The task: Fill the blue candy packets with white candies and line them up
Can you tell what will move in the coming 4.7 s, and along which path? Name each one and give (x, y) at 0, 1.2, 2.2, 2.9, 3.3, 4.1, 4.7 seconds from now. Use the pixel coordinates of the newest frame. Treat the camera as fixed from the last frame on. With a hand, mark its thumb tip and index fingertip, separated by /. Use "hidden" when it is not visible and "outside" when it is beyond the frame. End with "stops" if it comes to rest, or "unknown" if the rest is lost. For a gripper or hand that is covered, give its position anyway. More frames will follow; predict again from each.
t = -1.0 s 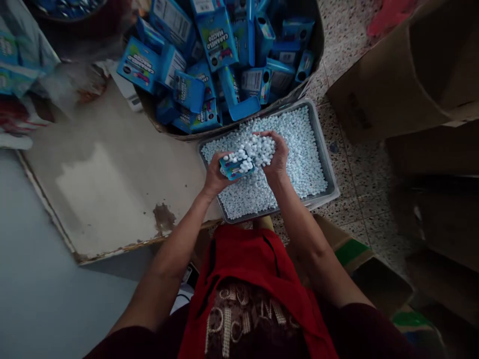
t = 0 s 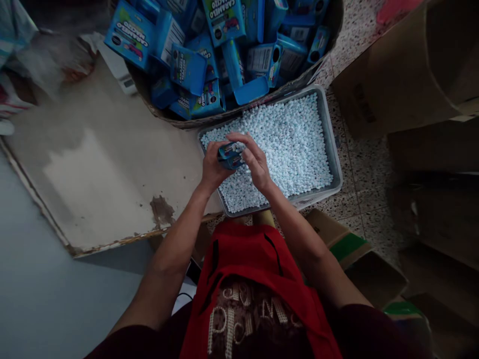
pair of blue candy packets: (231, 156) (231, 156) (233, 156) (240, 159) (225, 160) (220, 168) (119, 136)
left hand: (234, 164)/(228, 145) (232, 167)/(231, 146) (248, 167)/(232, 142) (233, 164)/(238, 146) (224, 166)/(227, 149) (226, 176)/(218, 155) (135, 135)/(105, 133)
right hand: (247, 147)/(229, 141) (287, 125)/(263, 123) (252, 165)/(258, 133) (250, 169)/(250, 140) (271, 156)/(274, 147) (266, 147)/(268, 142) (233, 82)/(239, 84)

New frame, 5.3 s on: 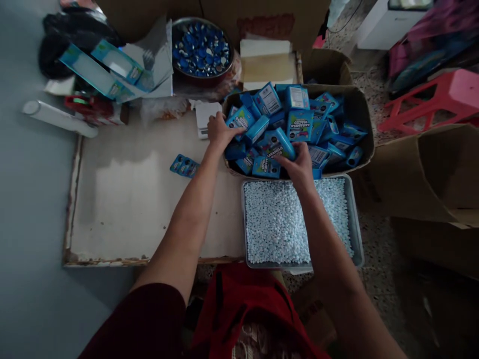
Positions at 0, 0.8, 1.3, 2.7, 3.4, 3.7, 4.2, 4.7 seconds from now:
blue candy packet: (240, 121) (269, 197) (278, 218) (282, 212) (284, 214) (279, 216) (282, 211) (272, 210)
blue candy packet: (277, 144) (273, 204) (274, 222) (276, 216) (275, 218) (269, 218) (274, 217) (263, 217)
left hand: (239, 130)/(226, 118) (256, 183)/(258, 183) (284, 234)/(262, 216) (277, 225)/(276, 206) (280, 226)/(275, 205) (277, 223)/(272, 204) (283, 227)/(270, 204) (267, 221)/(261, 204)
right hand: (274, 155)/(288, 148) (281, 216)/(278, 196) (281, 235)/(276, 226) (305, 201)/(291, 201) (326, 211)/(302, 210) (305, 225)/(284, 212) (290, 218)/(288, 198) (292, 217)/(286, 201)

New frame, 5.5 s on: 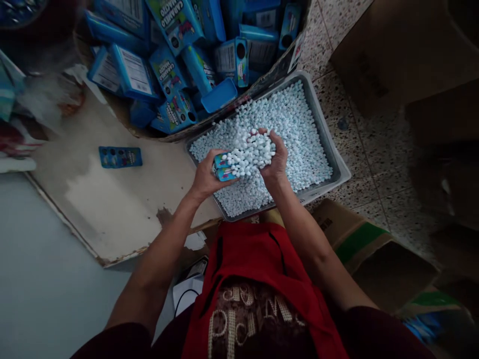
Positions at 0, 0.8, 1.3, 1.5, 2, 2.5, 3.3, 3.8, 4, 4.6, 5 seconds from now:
blue candy packet: (225, 162) (215, 164) (208, 166) (212, 166) (214, 159) (220, 156) (210, 168) (211, 171) (204, 159) (162, 168) (137, 163)
blue candy packet: (227, 174) (219, 174) (212, 178) (216, 176) (219, 171) (223, 169) (215, 180) (216, 179) (212, 169) (171, 174) (149, 164)
left hand: (240, 178)/(229, 155) (231, 172)/(215, 155) (219, 181)/(206, 164) (215, 183)/(208, 165) (229, 172)/(216, 151) (231, 174)/(215, 153) (223, 184)/(206, 165) (219, 181)/(207, 166) (219, 172)/(200, 157) (182, 173)/(157, 169) (162, 166)/(127, 166)
right hand: (270, 130)/(256, 134) (220, 165)/(205, 164) (212, 151)/(214, 139) (218, 152)/(227, 145) (257, 123)/(241, 132) (264, 127)/(255, 133) (239, 139)/(244, 144) (196, 164)/(197, 172) (237, 152)/(226, 164) (248, 114)/(255, 107) (243, 114)/(254, 108)

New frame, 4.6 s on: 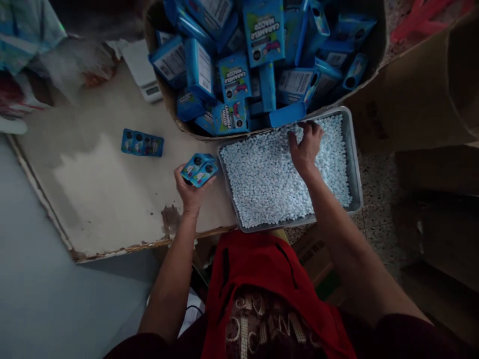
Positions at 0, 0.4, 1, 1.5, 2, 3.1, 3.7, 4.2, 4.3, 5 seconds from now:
blue candy packet: (195, 167) (162, 155) stops
blue candy packet: (204, 175) (177, 158) stops
blue candy packet: (229, 117) (229, 117) (235, 117) (236, 136) (244, 156) (249, 169) (240, 173) (234, 164) (234, 170) (268, 164)
blue candy packet: (287, 115) (287, 115) (289, 116) (295, 159) (289, 186) (254, 185) (252, 184) (239, 175) (238, 179) (273, 174)
left hand: (215, 176)/(188, 166) (188, 163)/(151, 156) (243, 134)/(232, 102) (241, 150)/(222, 139) (254, 160)/(238, 149) (264, 189)/(246, 172) (258, 188)/(234, 176) (242, 183)/(231, 165) (238, 186)/(235, 170) (281, 183)/(267, 159)
right hand: (291, 133)/(297, 128) (282, 131)/(293, 127) (292, 138)/(295, 117) (305, 167)/(301, 157) (303, 183)/(298, 167) (268, 197)/(258, 195) (244, 203)/(255, 183) (291, 176)/(294, 166) (309, 161)/(313, 148) (311, 149)/(291, 148)

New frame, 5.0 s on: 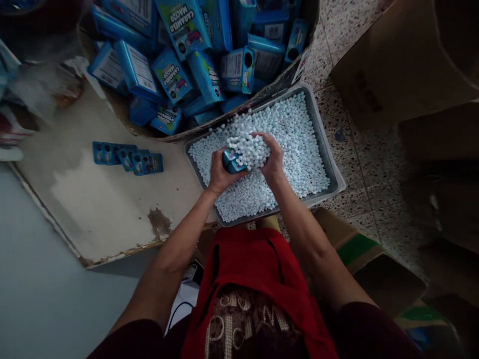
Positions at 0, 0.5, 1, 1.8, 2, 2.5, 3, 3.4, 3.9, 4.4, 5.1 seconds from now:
blue candy packet: (232, 157) (218, 168) (218, 162) (208, 148) (222, 146) (217, 161) (214, 159) (216, 158) (227, 160) (214, 163) (202, 166)
blue candy packet: (237, 166) (223, 177) (225, 172) (204, 160) (224, 159) (222, 172) (219, 170) (222, 169) (228, 172) (220, 174) (210, 177)
left hand: (248, 173)/(229, 151) (237, 182)/(222, 162) (233, 173)/(218, 155) (206, 164)/(201, 139) (220, 166)/(219, 144) (235, 174)/(215, 157) (229, 171)/(214, 155) (228, 176)/(213, 156) (228, 174)/(226, 159) (227, 181)/(211, 161) (215, 179)/(197, 163)
right hand: (264, 134)/(250, 136) (261, 138)/(236, 143) (239, 150)/(220, 158) (226, 126)/(238, 122) (222, 132)/(234, 137) (265, 128)/(247, 135) (249, 130)/(225, 142) (250, 170)/(233, 164) (236, 149)/(243, 143) (244, 140)/(224, 155) (251, 161)/(258, 157)

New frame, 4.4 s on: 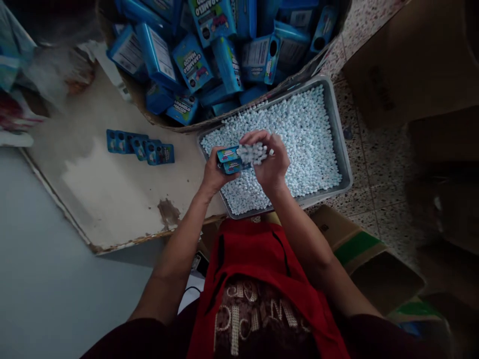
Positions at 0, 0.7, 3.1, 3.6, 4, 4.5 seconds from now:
blue candy packet: (229, 155) (218, 157) (128, 177) stops
blue candy packet: (234, 167) (226, 168) (143, 175) stops
blue candy packet: hidden hidden (184, 90) (205, 141) (239, 162) (234, 181)
blue candy packet: (227, 65) (227, 65) (260, 118) (251, 145) (251, 152) (241, 171)
left hand: (241, 174)/(226, 153) (231, 171)/(213, 154) (167, 67)/(181, 74) (196, 132)/(204, 122) (245, 173)/(233, 139) (241, 198)/(240, 166)
right hand: (274, 130)/(247, 145) (268, 154)/(274, 150) (266, 129)/(269, 119) (260, 145)/(257, 143) (255, 150)/(256, 157) (243, 166)/(246, 178)

